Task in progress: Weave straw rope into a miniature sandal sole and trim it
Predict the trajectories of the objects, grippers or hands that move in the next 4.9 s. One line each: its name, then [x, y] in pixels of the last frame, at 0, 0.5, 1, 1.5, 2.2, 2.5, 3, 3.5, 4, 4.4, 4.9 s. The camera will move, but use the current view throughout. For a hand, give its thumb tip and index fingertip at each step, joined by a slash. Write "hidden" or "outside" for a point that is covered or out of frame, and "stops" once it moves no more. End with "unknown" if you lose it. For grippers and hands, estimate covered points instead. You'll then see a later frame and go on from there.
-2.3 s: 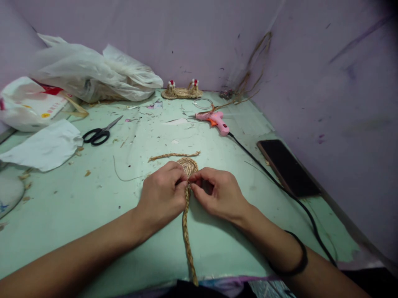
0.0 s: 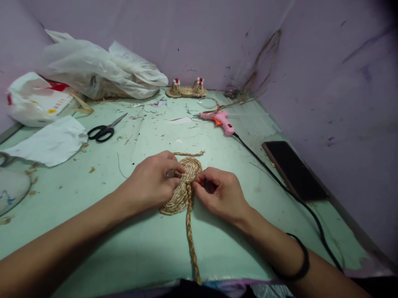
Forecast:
long braided straw rope: [190, 232] [190, 232] [188, 232] [187, 234] [180, 235] [176, 239] [189, 235] [178, 235] [213, 202] [223, 201] [236, 187]
black-handled scissors: [106, 129] [106, 129] [106, 129] [106, 129] [106, 129] [106, 129] [106, 129] [106, 129] [107, 129] [111, 125] [192, 188]
left hand: [176, 178]/[184, 176] [173, 181]/[172, 187] [154, 177]/[154, 180] [162, 181]/[158, 183] [181, 169]/[181, 181] [183, 168]/[183, 183] [183, 168]/[170, 178] [183, 166]/[174, 182] [102, 132]/[99, 133] [111, 132]/[102, 128] [197, 185]/[200, 191]
right hand: [198, 186]/[196, 189] [199, 190]/[199, 194] [203, 191]/[202, 195] [185, 189]/[183, 187] [188, 186]/[180, 184] [174, 192]/[177, 198] [186, 185]/[190, 192] [181, 185]/[175, 196] [201, 165]/[200, 171] [209, 156]/[206, 163] [229, 145]/[227, 150]

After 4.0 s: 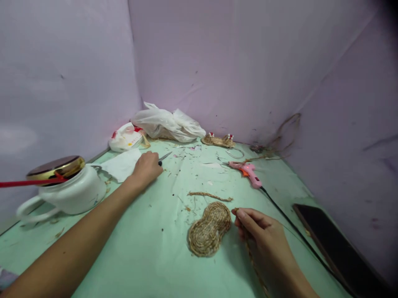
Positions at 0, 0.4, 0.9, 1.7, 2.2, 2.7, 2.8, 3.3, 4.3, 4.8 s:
long braided straw rope: [250, 252] [261, 253] [273, 242] [249, 227] [245, 220] [265, 251] [270, 249] [266, 214] [220, 176] [221, 174]
black-handled scissors: [160, 161] [163, 158] [227, 232] [233, 242] [234, 238] [204, 193] [184, 166] [165, 163] [160, 166] [160, 166]
left hand: [163, 165]/[162, 165] [167, 165]/[163, 162] [239, 230]/[237, 236] [248, 261]/[243, 245] [248, 259]/[246, 244] [214, 199]/[207, 189] [189, 178]/[186, 171] [164, 170]/[165, 167] [149, 92]/[146, 93] [124, 118]/[119, 117]
right hand: [237, 212]/[234, 217] [247, 206]/[242, 212] [264, 201]/[260, 204] [247, 208]/[245, 217] [245, 215]/[245, 222] [250, 204]/[248, 213] [255, 200]/[253, 207] [254, 173]/[262, 182] [215, 162]/[218, 173] unknown

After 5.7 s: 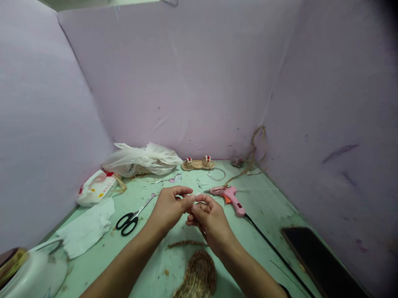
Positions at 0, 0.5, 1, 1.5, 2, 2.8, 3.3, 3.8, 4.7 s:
long braided straw rope: [201, 228] [193, 238] [159, 265] [182, 266] [179, 297] outside [208, 253] [205, 258] [200, 264]
left hand: [196, 197]/[192, 192] [176, 205]/[172, 213] [162, 223]/[154, 236] [159, 229]/[160, 235] [188, 262]/[185, 280] [175, 253]/[173, 256] [183, 251]/[187, 249] [190, 256]/[198, 259] [188, 257]/[195, 256]
right hand: [189, 203]/[197, 201] [181, 215]/[176, 223] [157, 279]/outside [185, 272]/[181, 285] outside outside [215, 291]/[211, 284] [218, 296]/[219, 296] [216, 297]/outside

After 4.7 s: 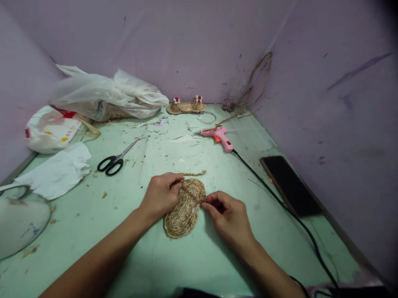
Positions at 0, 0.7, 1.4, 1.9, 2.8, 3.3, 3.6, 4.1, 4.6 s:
woven straw sandal sole: [185, 208] [186, 208] [192, 209] [190, 210] [192, 213] stops
long braided straw rope: [191, 187] [191, 190] [183, 188] [183, 191] [184, 188] [183, 188] [181, 186] stops
left hand: [180, 184]/[186, 183] [181, 185]/[183, 185] [173, 206]/[171, 214] [170, 206]/[170, 213] [171, 207]/[171, 211] [169, 203]/[171, 208] [171, 200]/[170, 205] stops
right hand: [206, 204]/[205, 206] [206, 203]/[205, 205] [198, 191]/[194, 187] [199, 193]/[195, 191] [200, 194]/[197, 192] [202, 199]/[199, 197] stops

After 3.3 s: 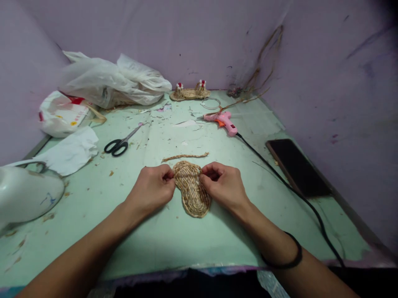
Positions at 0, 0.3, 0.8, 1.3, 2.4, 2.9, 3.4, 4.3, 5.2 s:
long braided straw rope: [185, 167] [183, 166] [183, 164] [182, 164] [181, 164] [181, 164] [179, 163] [173, 162] [172, 175]
left hand: [171, 180]/[173, 185] [173, 178]/[172, 182] [173, 180]/[173, 182] [171, 178]/[171, 180] [172, 178]/[169, 181] [171, 178]/[169, 182] [172, 178]/[170, 182] [170, 187]/[159, 190] [180, 178]/[183, 180]
right hand: [203, 177]/[200, 176] [202, 177]/[199, 175] [203, 177]/[199, 176] [202, 177]/[199, 176] [203, 177]/[199, 176] [202, 179]/[197, 175] [204, 178]/[198, 175] [195, 175]/[197, 166] [186, 186]/[184, 185]

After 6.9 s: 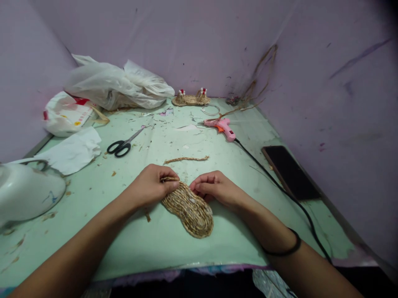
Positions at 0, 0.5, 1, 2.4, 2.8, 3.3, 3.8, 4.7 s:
woven straw sandal sole: [188, 207] [188, 201] [187, 199] [196, 169] [197, 171] [195, 176] [194, 179] [195, 182]
long braided straw rope: [165, 180] [145, 208] [147, 210] [156, 219] [154, 220] [157, 209] [158, 211] [160, 211]
left hand: [180, 186]/[179, 186] [177, 177]/[176, 174] [179, 183]/[180, 174] [193, 187]/[183, 194] [192, 185]/[183, 199] [185, 174]/[178, 183] [187, 177]/[178, 186] [187, 183]/[183, 189]
right hand: [194, 190]/[190, 192] [192, 188]/[193, 189] [191, 187]/[192, 187] [209, 162]/[208, 154] [209, 162]/[208, 155] [206, 167]/[203, 158] [204, 168]/[204, 161] [204, 170]/[202, 164]

